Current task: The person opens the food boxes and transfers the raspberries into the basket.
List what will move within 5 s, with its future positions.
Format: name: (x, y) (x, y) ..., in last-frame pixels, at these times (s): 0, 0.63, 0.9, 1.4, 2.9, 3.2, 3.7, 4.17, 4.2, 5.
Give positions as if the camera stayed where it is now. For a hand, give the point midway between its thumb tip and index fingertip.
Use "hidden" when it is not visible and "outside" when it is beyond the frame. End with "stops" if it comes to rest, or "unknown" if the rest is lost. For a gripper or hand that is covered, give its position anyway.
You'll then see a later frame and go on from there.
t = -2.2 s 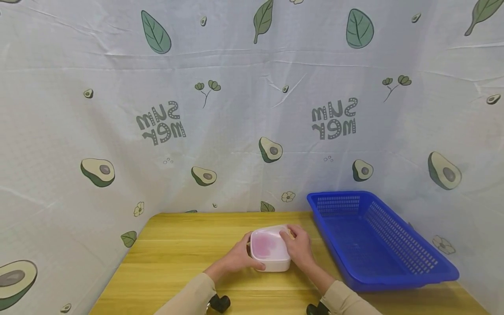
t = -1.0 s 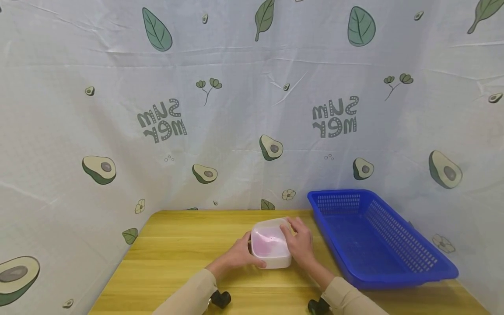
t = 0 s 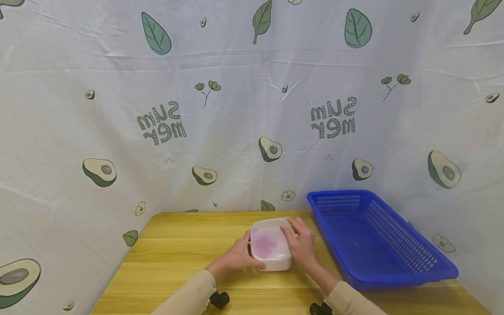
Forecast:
translucent plastic lid: (271, 238) (270, 238) (275, 226) (272, 216) (267, 223) stops
right hand: (291, 225) (292, 225) (297, 219) (293, 212) (291, 226) (292, 230) (293, 232) (291, 227) (291, 227) (284, 225)

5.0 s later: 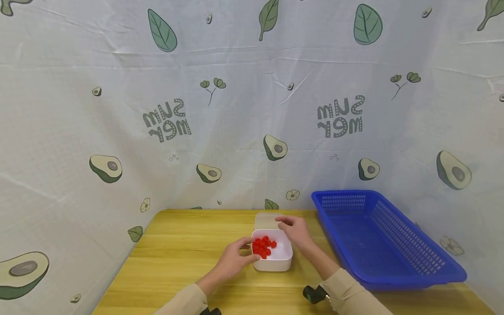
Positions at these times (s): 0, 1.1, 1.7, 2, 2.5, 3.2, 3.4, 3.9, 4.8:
red raspberry: hidden hidden hidden hidden hidden hidden hidden (260, 238) (265, 227)
right hand: (288, 224) (268, 234) (265, 238) (264, 240) (265, 242) (266, 243) (266, 242) (268, 241) (276, 228)

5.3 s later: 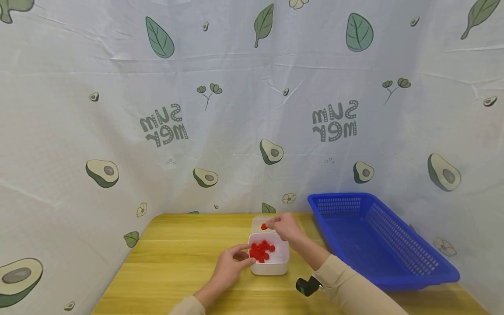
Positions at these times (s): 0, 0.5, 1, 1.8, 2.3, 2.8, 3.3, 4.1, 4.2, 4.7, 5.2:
red raspberry: (265, 227) (272, 220) (281, 213) (302, 203) (320, 197) (331, 201) (343, 214) (345, 229) stops
right hand: (276, 227) (285, 220) (294, 214) (315, 203) (334, 198) (351, 205) (364, 215) (356, 220) (353, 219) (338, 226) (332, 226)

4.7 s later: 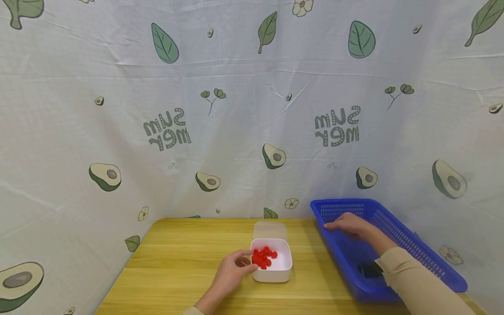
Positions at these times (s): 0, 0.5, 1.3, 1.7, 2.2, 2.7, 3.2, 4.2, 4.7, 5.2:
right hand: (342, 231) (335, 231) (316, 226) (298, 226) (284, 236) (271, 244) (265, 252) (262, 261) stops

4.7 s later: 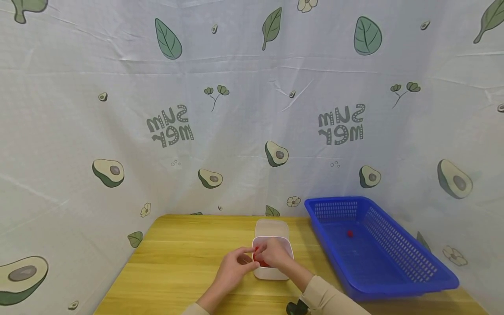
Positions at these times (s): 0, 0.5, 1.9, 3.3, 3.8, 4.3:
red raspberry: (257, 250) (257, 250) (292, 213) (338, 220) (344, 228) (349, 237)
right hand: (264, 260) (266, 259) (304, 214) (355, 223) (360, 230) (358, 227)

